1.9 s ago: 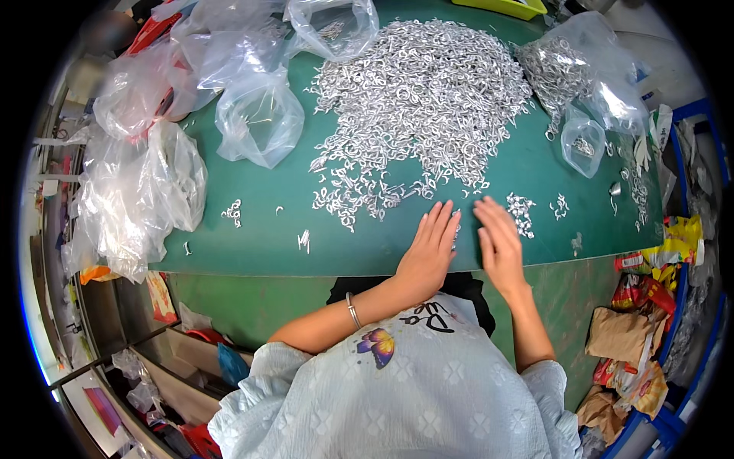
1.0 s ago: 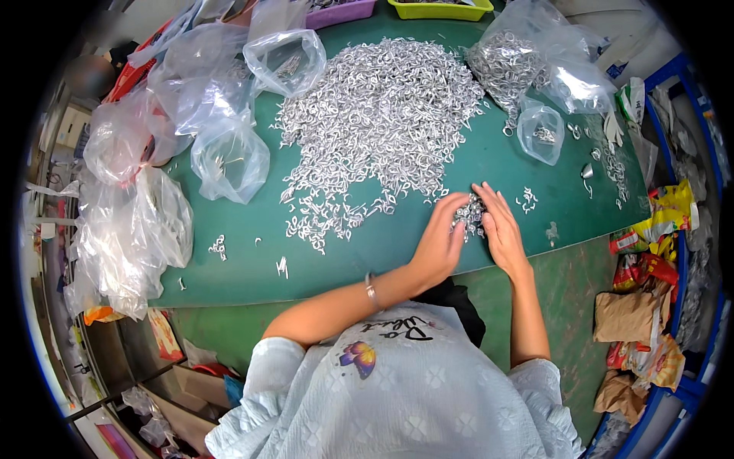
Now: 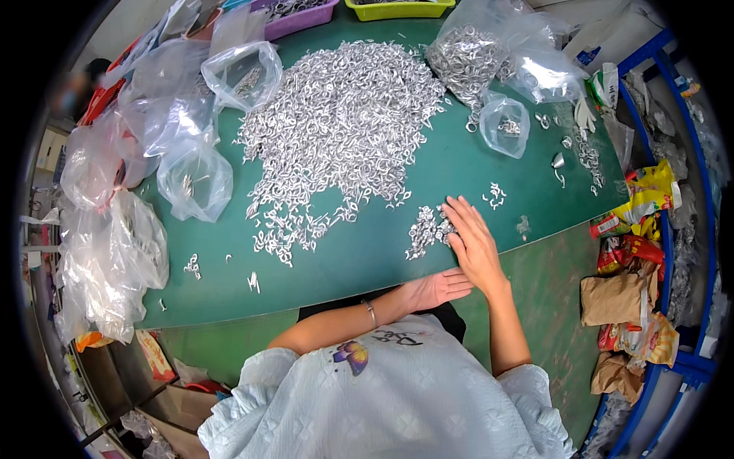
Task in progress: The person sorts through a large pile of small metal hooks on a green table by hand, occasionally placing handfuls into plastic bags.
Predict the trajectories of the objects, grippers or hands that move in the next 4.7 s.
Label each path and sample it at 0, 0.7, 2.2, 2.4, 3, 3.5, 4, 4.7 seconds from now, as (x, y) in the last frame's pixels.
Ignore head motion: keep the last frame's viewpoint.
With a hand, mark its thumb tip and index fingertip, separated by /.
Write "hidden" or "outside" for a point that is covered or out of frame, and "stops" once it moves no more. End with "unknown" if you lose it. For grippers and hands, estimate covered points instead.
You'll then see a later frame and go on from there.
handful of small metal pieces: (429, 231) (424, 243) (411, 293) (413, 294) (398, 304) (378, 289) hidden hidden
left hand: (443, 256)/(469, 266) (431, 259)/(458, 259) (415, 270)/(430, 276) (416, 267)/(431, 272) (409, 284)/(419, 296) (384, 251)/(394, 265) (375, 217)/(375, 191) (366, 186)/(371, 166)
right hand: (451, 234)/(445, 209) (441, 293)/(435, 270) (412, 299)/(402, 270) (408, 290)/(401, 256) (385, 241)/(382, 205) (417, 253)/(392, 229) (392, 196)/(366, 184) (368, 180)/(350, 173)

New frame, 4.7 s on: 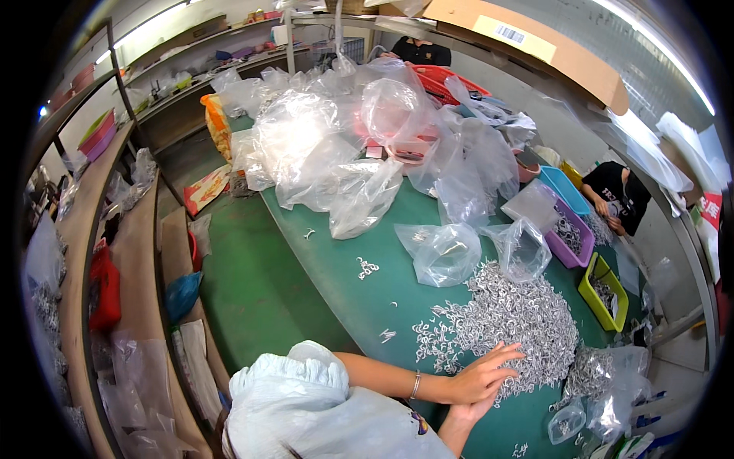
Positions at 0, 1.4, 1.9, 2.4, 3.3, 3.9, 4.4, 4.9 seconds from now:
handful of small metal pieces: hidden (500, 387) (498, 386) (496, 384) (542, 395) (540, 395) (540, 391) (542, 379)
clear plastic bag: (486, 158) (492, 160) (488, 167) (516, 135) (512, 357) (477, 395) (495, 406) (537, 380)
left hand: (499, 380)/(516, 377) (499, 143)/(495, 122) (493, 160)/(505, 150) (497, 118)/(502, 116) (471, 321)/(480, 326) (487, 371)/(503, 362) (547, 347)/(557, 345) (558, 338)/(567, 339)
right hand: (493, 375)/(495, 363) (507, 374)/(507, 374) (510, 374)/(507, 377) (510, 372)/(504, 374) (559, 378)/(554, 379) (562, 365)/(547, 377) (559, 355)/(542, 369) (534, 349)/(526, 340)

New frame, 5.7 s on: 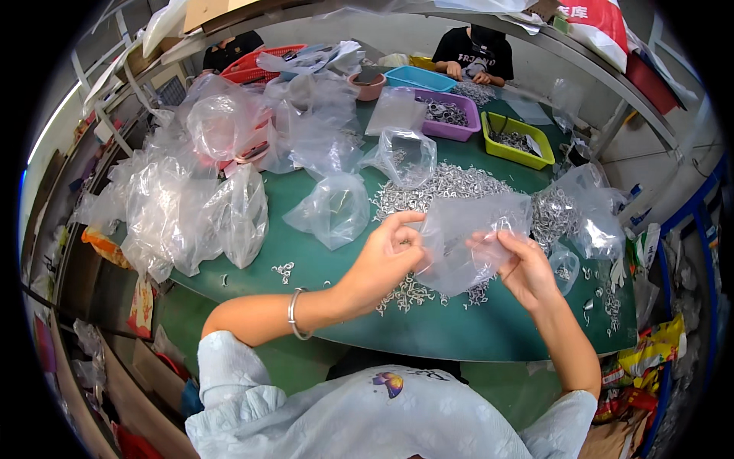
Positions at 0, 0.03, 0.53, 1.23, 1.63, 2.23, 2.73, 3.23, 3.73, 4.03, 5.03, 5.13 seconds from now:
handful of small metal pieces: (487, 243) (485, 245) hidden hidden hidden hidden hidden (580, 307) (580, 307) (580, 307) hidden hidden
clear plastic bag: (470, 241) (470, 236) (470, 252) (463, 260) (467, 280) (538, 290) (603, 320) (583, 302) (587, 294) stops
left hand: (433, 244)/(428, 217) (431, 244)/(423, 218) (419, 258)/(440, 224) (422, 202)/(432, 216) (422, 246)/(424, 227) (544, 262)/(550, 255) (625, 287)/(632, 285) (564, 289)/(592, 263) (540, 292)/(553, 281) (447, 312)/(458, 298) (428, 303)/(439, 289) (418, 291)/(427, 277)
right hand: (498, 232)/(483, 238) (495, 235)/(480, 240) (531, 235)/(518, 231) (502, 267)/(483, 269) (520, 250)/(512, 257) (542, 316)/(567, 295) (607, 342)/(609, 340) (582, 332)/(594, 324) (566, 334)/(584, 330) (503, 330)/(508, 316) (458, 295)/(455, 275) (463, 296)/(461, 278)

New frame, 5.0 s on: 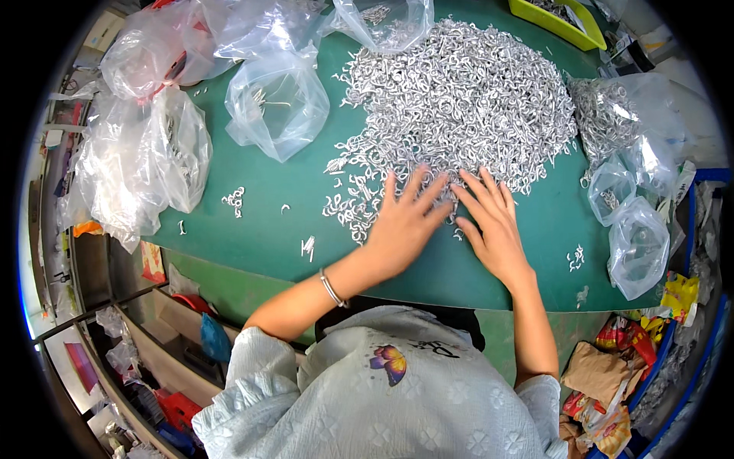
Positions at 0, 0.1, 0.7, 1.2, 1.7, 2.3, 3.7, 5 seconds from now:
left hand: (430, 221)/(445, 202) (415, 204)/(428, 184) (417, 219)/(429, 200) (408, 227)/(420, 208) (423, 229)/(435, 199) (442, 256)/(464, 229) (421, 214)/(452, 192) (445, 265)/(461, 252)
right hand: (471, 213)/(468, 184) (479, 214)/(476, 189) (488, 226)/(488, 196) (459, 239)/(457, 206) (462, 233)/(458, 200) (487, 231)/(489, 196) (511, 232)/(517, 220) (492, 209)/(493, 184)

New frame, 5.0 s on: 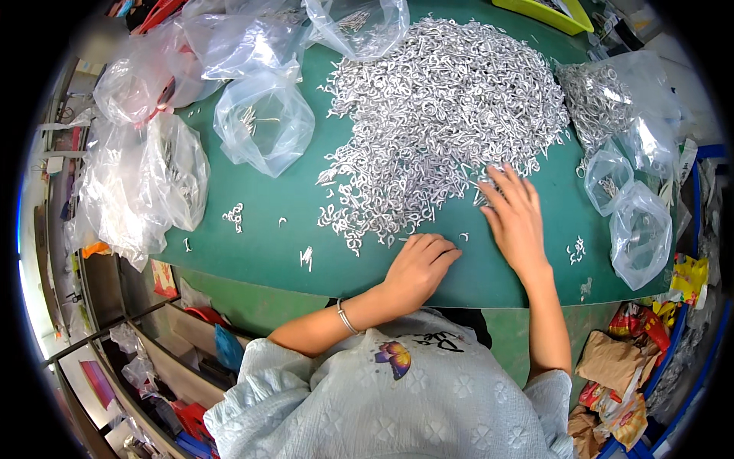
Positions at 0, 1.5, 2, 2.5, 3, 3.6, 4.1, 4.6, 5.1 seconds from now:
silver metal ring: hidden hidden hidden hidden (440, 178) (427, 211) (429, 212) hidden hidden
small bunch of metal hooks: hidden hidden (319, 170) hidden hidden (384, 213) (384, 211) (401, 211) (420, 210)
left hand: (442, 266)/(457, 253) (336, 183)/(330, 162) (332, 178)/(330, 160) (383, 178)/(378, 168) (390, 190)/(400, 183) (419, 208)/(426, 214) (422, 217)/(426, 220) outside (418, 208)/(437, 196)
right hand: (486, 207)/(486, 182) (444, 184)/(441, 169) (394, 193)/(384, 168) (406, 179)/(400, 168) (444, 182)/(439, 170) (432, 215)/(424, 200) (443, 221)/(435, 204) (449, 220)/(441, 207) (463, 231)/(460, 213)

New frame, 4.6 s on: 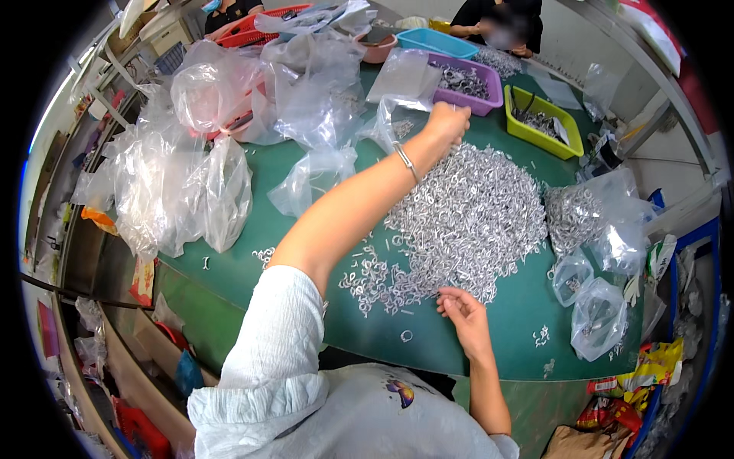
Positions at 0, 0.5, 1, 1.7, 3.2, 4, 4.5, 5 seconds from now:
small bunch of metal hooks: (411, 287) (426, 289) (388, 289) (403, 266) (388, 325) (382, 281) (379, 268) hidden
left hand: (476, 119)/(473, 128) (426, 286)/(440, 282) (392, 298)/(395, 286) (406, 271)/(410, 265) (388, 329)/(396, 317) (374, 285)/(383, 281) (370, 275)/(375, 267) (244, 199)/(237, 196)
right hand: (445, 301)/(440, 292) (453, 312)/(453, 299) (436, 300)/(435, 275) (443, 317)/(447, 292) (612, 273)/(612, 270) (465, 322)/(462, 317) (440, 328)/(437, 324) (444, 325)/(439, 320)

